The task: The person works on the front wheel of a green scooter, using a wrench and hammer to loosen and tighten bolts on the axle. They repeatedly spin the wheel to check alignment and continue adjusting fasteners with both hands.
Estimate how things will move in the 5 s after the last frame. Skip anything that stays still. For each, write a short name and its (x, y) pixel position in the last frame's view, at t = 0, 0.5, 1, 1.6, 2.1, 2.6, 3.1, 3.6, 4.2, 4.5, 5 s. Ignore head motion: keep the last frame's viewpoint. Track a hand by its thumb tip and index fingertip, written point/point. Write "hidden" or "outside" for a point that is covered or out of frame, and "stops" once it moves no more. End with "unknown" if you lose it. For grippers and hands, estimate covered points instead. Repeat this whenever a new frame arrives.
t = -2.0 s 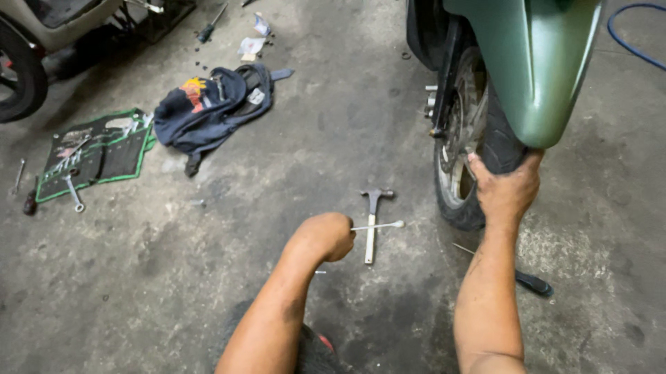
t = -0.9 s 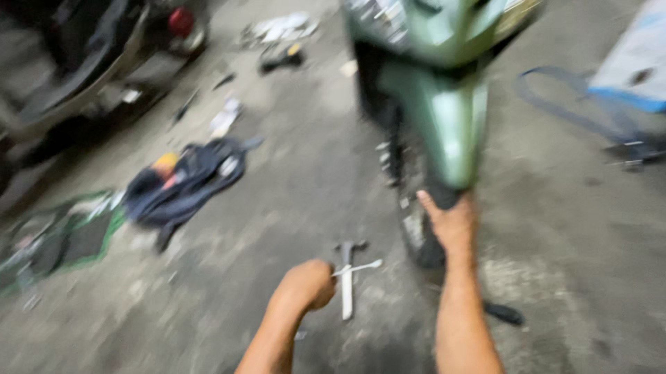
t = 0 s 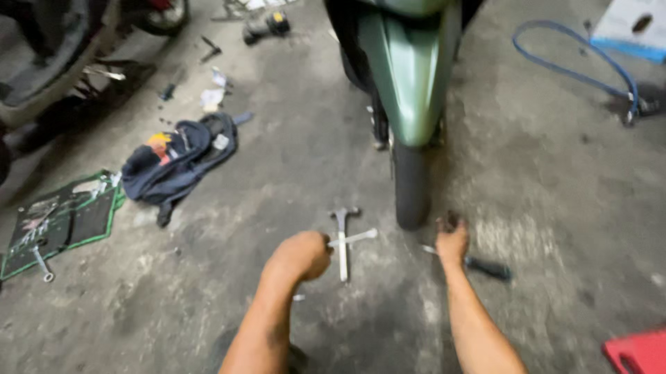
green scooter's front wheel: (413, 166) (396, 160) (403, 153) (419, 148) (413, 165) (390, 165) (397, 157) (397, 157) (396, 138) (393, 138) (417, 158)
silver wrench: (349, 239) (320, 242) (316, 240) (346, 238) (341, 243) (355, 232) (310, 238) (316, 221) (400, 181) (435, 164) (437, 156)
left hand: (328, 252)/(326, 253) (304, 254)/(298, 256) (302, 250)/(297, 250) (328, 249)/(324, 250) (325, 252)/(321, 255) (329, 248)/(334, 246) (288, 254)/(291, 252) (302, 243)/(302, 244) (343, 156)/(339, 160) (362, 171)/(344, 171) (428, 160)/(392, 151)
right hand: (437, 214)/(454, 209) (363, 156)/(413, 129) (364, 159)/(409, 121) (424, 178)/(452, 137) (387, 156)/(427, 126) (385, 116)/(398, 99) (440, 243)/(450, 222) (429, 193)/(431, 200) (448, 170)/(450, 171) (434, 161)/(437, 152) (432, 149)/(434, 140)

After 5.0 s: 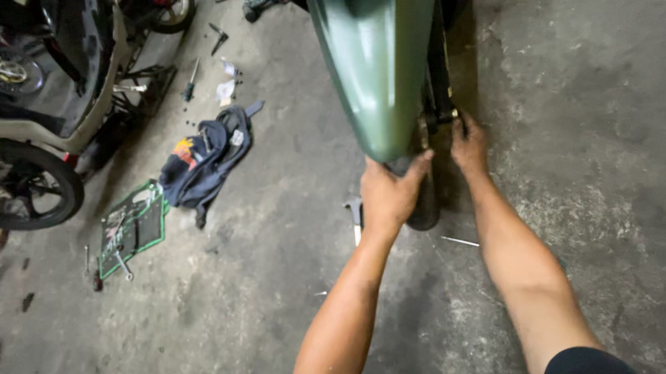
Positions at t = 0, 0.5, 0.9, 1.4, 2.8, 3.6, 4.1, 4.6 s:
green scooter's front wheel: (414, 151) (407, 131) (405, 134) (401, 136) (430, 113) (419, 127) (407, 130) (391, 132)
silver wrench: (462, 125) (455, 136) (460, 135) (461, 136) (455, 188) (391, 159) (408, 160) (408, 148)
left hand: (425, 155)/(385, 144) (401, 157)/(380, 144) (396, 158)/(364, 145) (402, 162)/(367, 148) (452, 180)/(466, 173) (397, 128)/(394, 128) (407, 135)/(411, 126) (410, 155)/(416, 170)
right hand: (454, 117)/(458, 104) (457, 133)/(455, 137) (460, 137)/(460, 141) (462, 138)/(464, 152) (468, 218)/(489, 207) (430, 159)/(485, 108) (424, 172)/(485, 120) (442, 178)/(445, 145)

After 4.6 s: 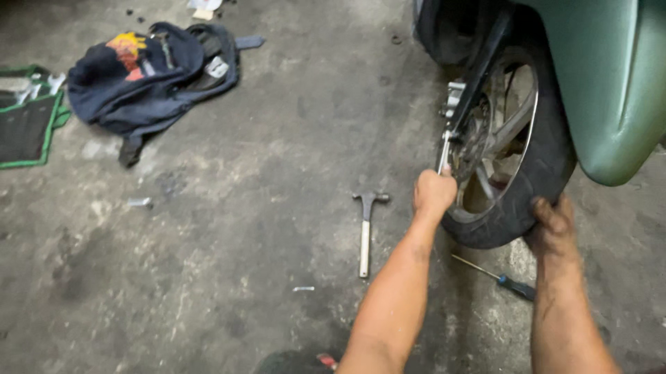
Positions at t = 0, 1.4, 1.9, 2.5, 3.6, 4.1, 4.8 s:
green scooter's front wheel: (505, 140) (505, 144) (494, 147) (476, 138) stops
silver wrench: (443, 158) (437, 158) (386, 159) (381, 147) (354, 166) (367, 234) (440, 282)
screwdriver with black and blue handle: (502, 279) (502, 279) (502, 279) (502, 279) (498, 290) (422, 285) (394, 287)
left hand: (447, 166)/(439, 181) (442, 164)/(432, 177) (395, 168)/(394, 185) (392, 157)/(398, 167) (367, 174)/(368, 182) (369, 253)/(358, 242) (370, 161)/(374, 172)
right hand: (534, 203)/(519, 170) (568, 110)/(553, 105) (508, 178)/(519, 171) (456, 282)/(468, 261) (467, 278)/(468, 267) (411, 256)/(417, 255) (435, 279)/(440, 278)

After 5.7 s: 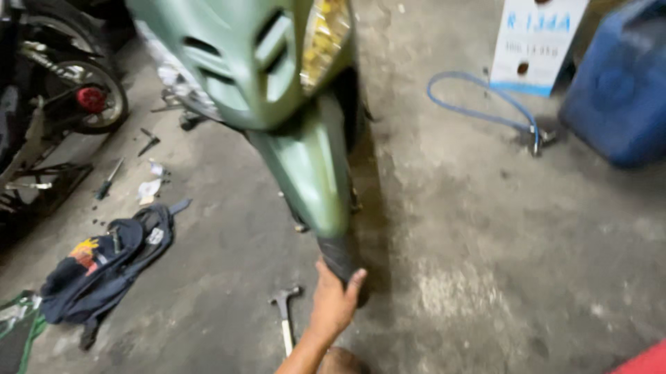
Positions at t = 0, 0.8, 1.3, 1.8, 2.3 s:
green scooter's front wheel: (338, 244) (333, 213) stops
silver wrench: hidden (378, 352) (418, 241) (371, 296) (365, 273)
claw hammer with pale handle: (286, 324) (288, 329) (301, 325) (296, 329) (295, 320)
left hand: (360, 273)/(324, 255) (292, 311)/(289, 314) (333, 334)/(322, 324) (314, 334)/(311, 328) (311, 317)/(309, 322)
right hand: (346, 323)/(353, 318) (361, 357)/(376, 358) (410, 250)/(424, 265) (370, 313)/(380, 315) (364, 287)/(369, 277)

